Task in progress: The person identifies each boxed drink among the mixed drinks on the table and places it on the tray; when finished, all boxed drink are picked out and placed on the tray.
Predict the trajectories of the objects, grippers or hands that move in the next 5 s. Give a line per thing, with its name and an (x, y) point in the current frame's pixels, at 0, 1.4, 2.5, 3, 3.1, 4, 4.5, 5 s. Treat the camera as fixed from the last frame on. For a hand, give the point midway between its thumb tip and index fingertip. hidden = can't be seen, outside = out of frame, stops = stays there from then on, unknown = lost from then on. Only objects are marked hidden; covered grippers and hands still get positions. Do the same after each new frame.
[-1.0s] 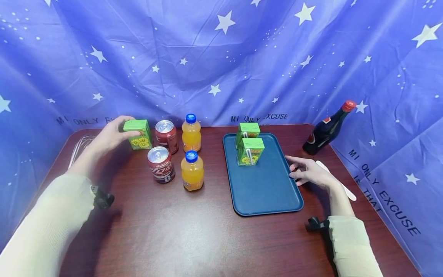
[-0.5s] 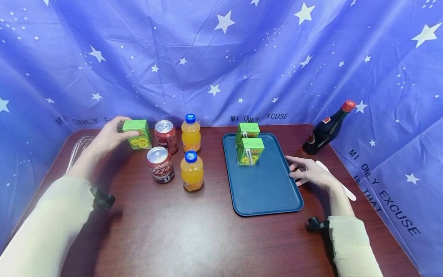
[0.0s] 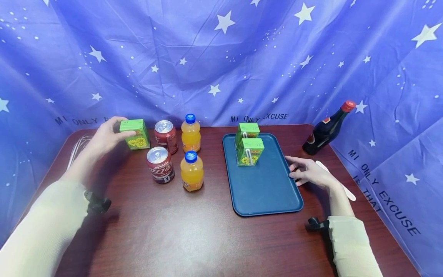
green juice box: (136, 135) (127, 109) (173, 118) (201, 120) (208, 122) (243, 145) (250, 159) (253, 168)
left hand: (134, 126) (122, 104) (171, 112) (201, 115) (209, 116) (246, 138) (254, 152) (257, 161)

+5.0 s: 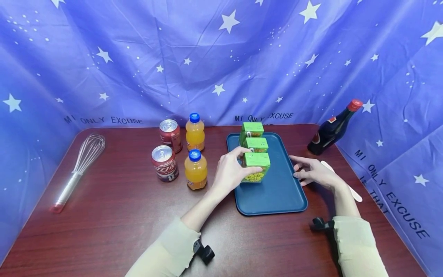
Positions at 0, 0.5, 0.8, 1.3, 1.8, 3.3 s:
left hand: (261, 160) (262, 165) (262, 166) (263, 165) (263, 166) (263, 143)
right hand: (295, 166) (295, 166) (295, 166) (295, 166) (295, 166) (300, 145)

